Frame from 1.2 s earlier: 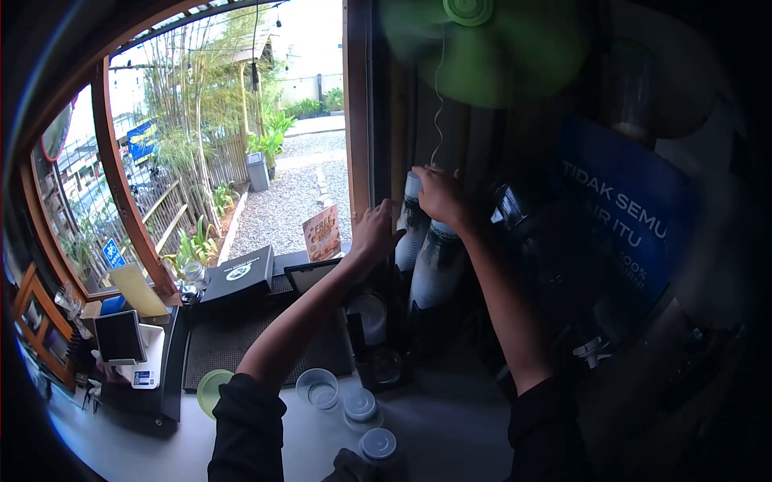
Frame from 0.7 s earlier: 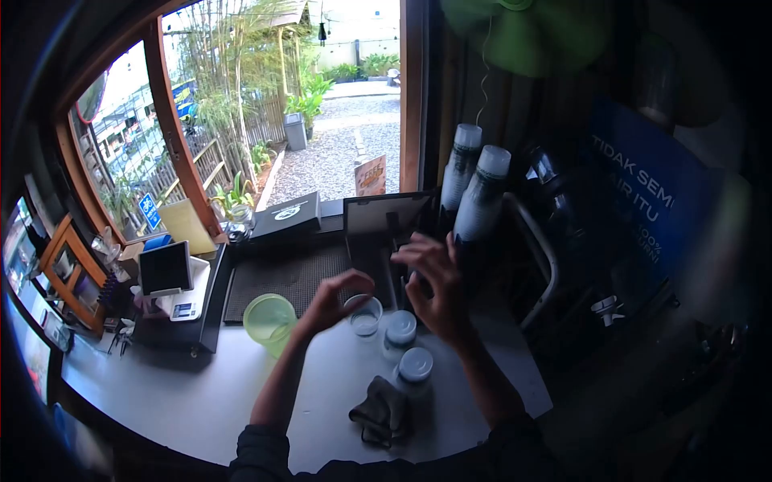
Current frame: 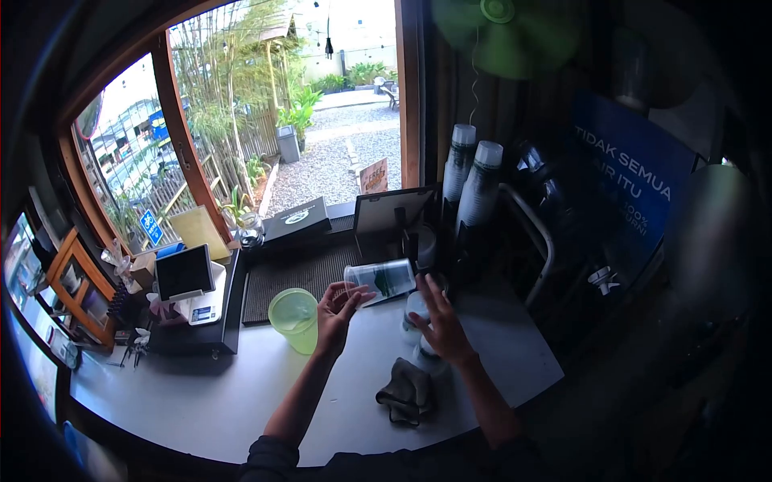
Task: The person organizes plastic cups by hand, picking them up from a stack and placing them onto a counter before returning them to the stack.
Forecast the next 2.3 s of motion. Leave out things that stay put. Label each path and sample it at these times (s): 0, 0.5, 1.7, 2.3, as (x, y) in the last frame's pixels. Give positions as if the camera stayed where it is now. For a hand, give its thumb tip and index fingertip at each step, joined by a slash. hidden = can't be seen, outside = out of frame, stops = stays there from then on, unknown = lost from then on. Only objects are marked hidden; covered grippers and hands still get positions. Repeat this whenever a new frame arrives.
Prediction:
clear plastic cup with green print: (380, 281) (463, 278) (486, 161) (490, 164)
left hand: (358, 296)/(356, 285) (448, 321)/(452, 287) (483, 198)/(457, 161) (475, 211)/(458, 181)
right hand: (409, 315)/(421, 278) (470, 290)/(504, 257) (493, 168)/(490, 142) (489, 179)/(524, 149)

